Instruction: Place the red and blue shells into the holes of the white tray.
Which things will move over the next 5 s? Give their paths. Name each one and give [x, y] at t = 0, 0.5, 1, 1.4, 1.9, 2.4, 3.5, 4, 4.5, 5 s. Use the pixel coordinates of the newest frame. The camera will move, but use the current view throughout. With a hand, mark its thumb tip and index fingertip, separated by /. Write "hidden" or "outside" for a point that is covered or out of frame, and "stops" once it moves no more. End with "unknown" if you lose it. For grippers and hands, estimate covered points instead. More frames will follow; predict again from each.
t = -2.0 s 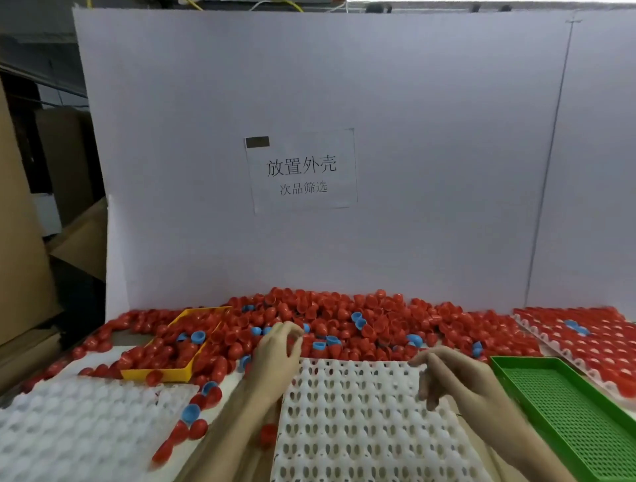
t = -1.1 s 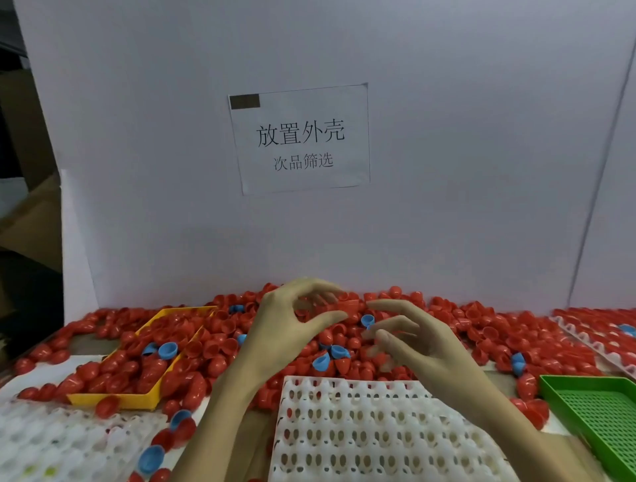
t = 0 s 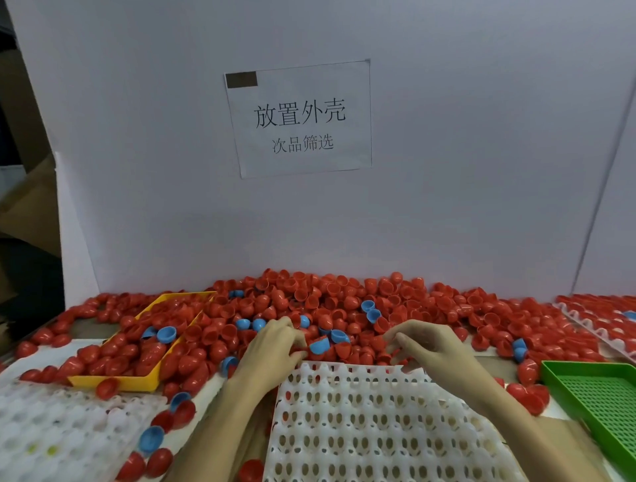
red shell: hidden hidden hidden hidden hidden hidden hidden hidden [393, 328] [385, 353]
blue shell: [319, 346] [356, 307] [360, 316] hidden hidden hidden hidden hidden hidden hidden
left hand: [306, 346]/[307, 343] [346, 321]/[348, 322] [326, 329]/[328, 329] [347, 330]/[338, 324] [342, 338]/[350, 328] [296, 356]/[309, 349] [311, 355]/[316, 353] [299, 357]/[305, 355] [327, 368]/[334, 366] [385, 398]/[371, 366]
right hand: [400, 336]/[386, 341] [364, 321]/[359, 287] [370, 313]/[364, 284] [357, 331]/[352, 310] [369, 334]/[363, 303] [409, 407]/[398, 371] [433, 367]/[419, 352] [386, 327]/[385, 322] [404, 331]/[394, 331] [397, 353]/[376, 353]

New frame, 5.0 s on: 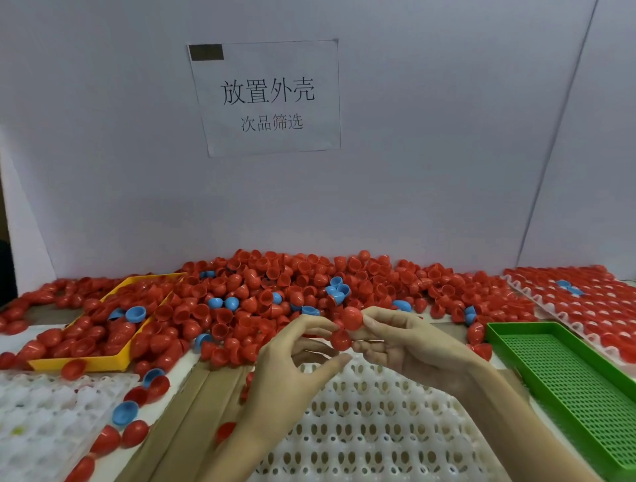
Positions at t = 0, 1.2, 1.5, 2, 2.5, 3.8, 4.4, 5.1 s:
red shell: [351, 318] [294, 336] [298, 347] [298, 348] hidden hidden hidden hidden
red shell: hidden hidden hidden hidden hidden [351, 335] [303, 328] hidden
left hand: [350, 357]/[338, 330] [292, 330]/[294, 320] [294, 334]/[302, 327] [304, 339]/[305, 323] [341, 312]/[348, 298] [336, 347]/[345, 324] [295, 334]/[301, 321] [325, 344]/[326, 324]
right hand: [361, 317]/[342, 319] [370, 326]/[359, 317] [375, 325]/[365, 323] [378, 327]/[367, 328] [390, 322]/[377, 324] [359, 340]/[346, 318] [378, 311]/[360, 312] [395, 305]/[378, 307]

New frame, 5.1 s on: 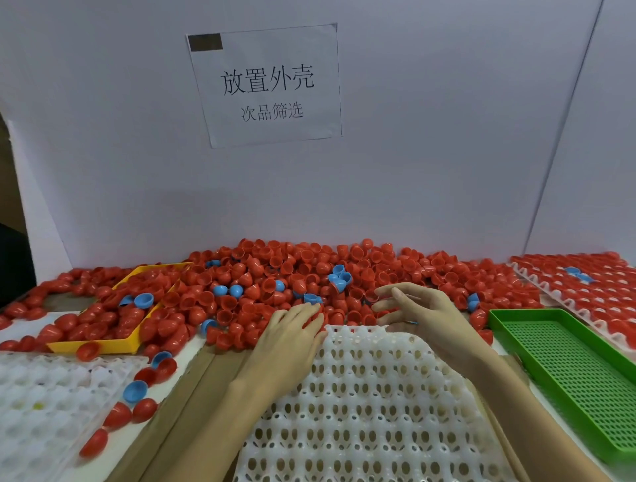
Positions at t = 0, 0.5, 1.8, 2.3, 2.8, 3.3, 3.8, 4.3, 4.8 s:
red shell: hidden hidden [369, 330] [330, 312] [327, 312] [325, 319] [322, 327] [320, 334] [320, 334]
red shell: hidden hidden hidden [328, 335] [336, 322] [337, 327] [337, 331] stops
left hand: [324, 328]/[326, 309] [323, 338]/[324, 328] [353, 348]/[362, 300] [339, 332]/[331, 295] [331, 321]/[338, 310] [348, 309]/[341, 312] [371, 308]/[369, 301] [239, 287]/[235, 280] [263, 291]/[263, 277]
right hand: [392, 290]/[376, 293] [413, 301]/[392, 295] [370, 320]/[359, 323] [374, 312]/[359, 320] [401, 302]/[386, 315] [408, 300]/[395, 312] [416, 299]/[401, 311] [410, 303]/[396, 315] [396, 307]/[384, 321]

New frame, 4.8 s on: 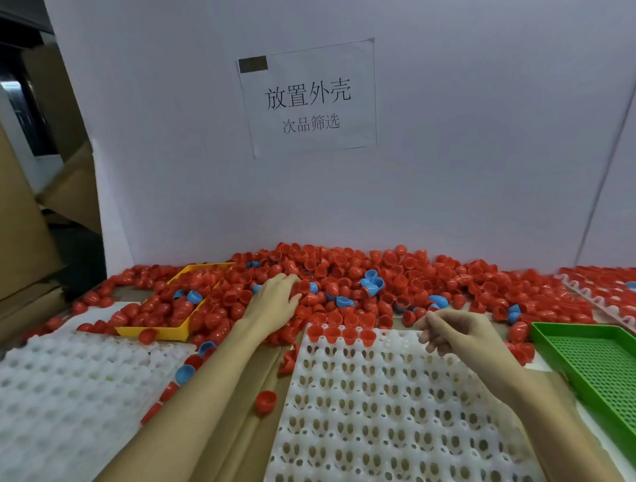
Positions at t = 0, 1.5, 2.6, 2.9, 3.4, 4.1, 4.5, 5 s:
red shell: hidden hidden hidden hidden [363, 308] [387, 324] [379, 335] [396, 349]
red shell: hidden hidden hidden hidden [383, 357] [390, 368] stops
left hand: [299, 291]/[299, 279] [305, 292]/[306, 283] [338, 286]/[340, 271] [344, 297]/[340, 275] [374, 318]/[375, 289] [391, 339]/[392, 316] [367, 311]/[365, 325] [357, 304]/[365, 319]
right hand: [429, 313]/[416, 327] [419, 317]/[406, 324] [422, 316]/[411, 323] [422, 317]/[410, 324] [411, 316]/[399, 310] [393, 330]/[384, 315] [392, 338]/[376, 322] [405, 342]/[393, 332]

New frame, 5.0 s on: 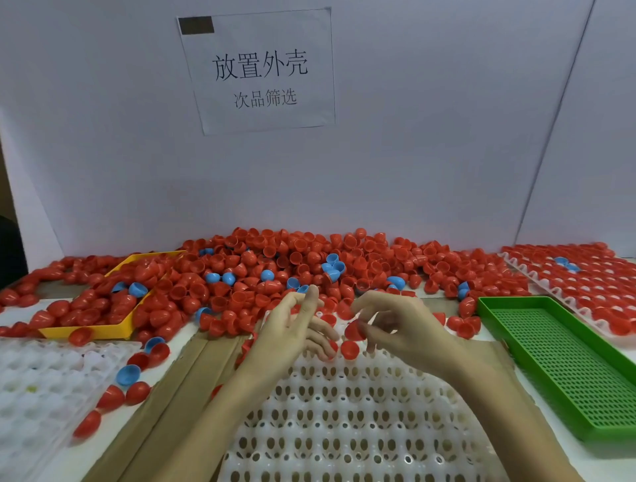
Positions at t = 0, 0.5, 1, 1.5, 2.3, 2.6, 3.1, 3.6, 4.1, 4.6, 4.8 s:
red shell: [355, 331] [371, 314] [342, 321] [333, 324] stops
red shell: [349, 349] [349, 349] [349, 349] [349, 349] [344, 332] [361, 338] [365, 319] stops
left hand: [316, 288]/[324, 303] [342, 354]/[346, 340] [336, 351]/[333, 350] [335, 347]/[334, 346] [352, 343]/[348, 304] [362, 354]/[354, 307] [328, 342]/[329, 327] [329, 345]/[329, 329] [329, 344]/[329, 331] [326, 341]/[326, 329] [320, 321]/[320, 315]
right hand: [364, 323]/[352, 314] [375, 308]/[368, 302] [347, 313]/[341, 308] [375, 297]/[367, 306] [361, 328]/[349, 327] [362, 330]/[355, 326] [370, 310]/[364, 306] [361, 303]/[361, 303] [350, 277]/[345, 264] [338, 274]/[333, 261] [356, 294]/[346, 278]

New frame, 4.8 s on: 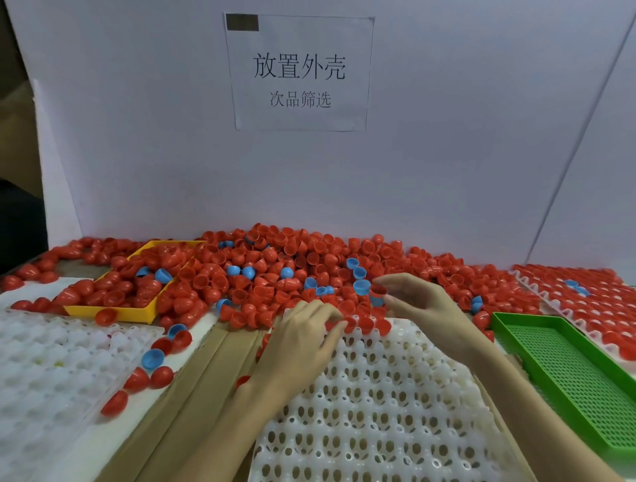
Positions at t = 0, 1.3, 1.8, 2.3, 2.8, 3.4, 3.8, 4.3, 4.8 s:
blue shell: [362, 287] [375, 328] [381, 324] [376, 343] [397, 331] stops
blue shell: [377, 297] [363, 324] [365, 314] [363, 325] [387, 310] [396, 314] stops
left hand: [348, 321]/[346, 316] [352, 315]/[355, 295] [308, 299]/[316, 285] [360, 333]/[362, 324] [364, 330]/[359, 321] [369, 361]/[364, 356] [365, 361]/[362, 356] stops
right hand: [383, 298]/[373, 282] [373, 340]/[368, 317] [378, 337]/[372, 310] [381, 332]/[368, 317] [394, 326]/[390, 317] [397, 316]/[394, 311] [417, 305]/[409, 302] [378, 294]/[377, 290] [383, 287]/[382, 290]

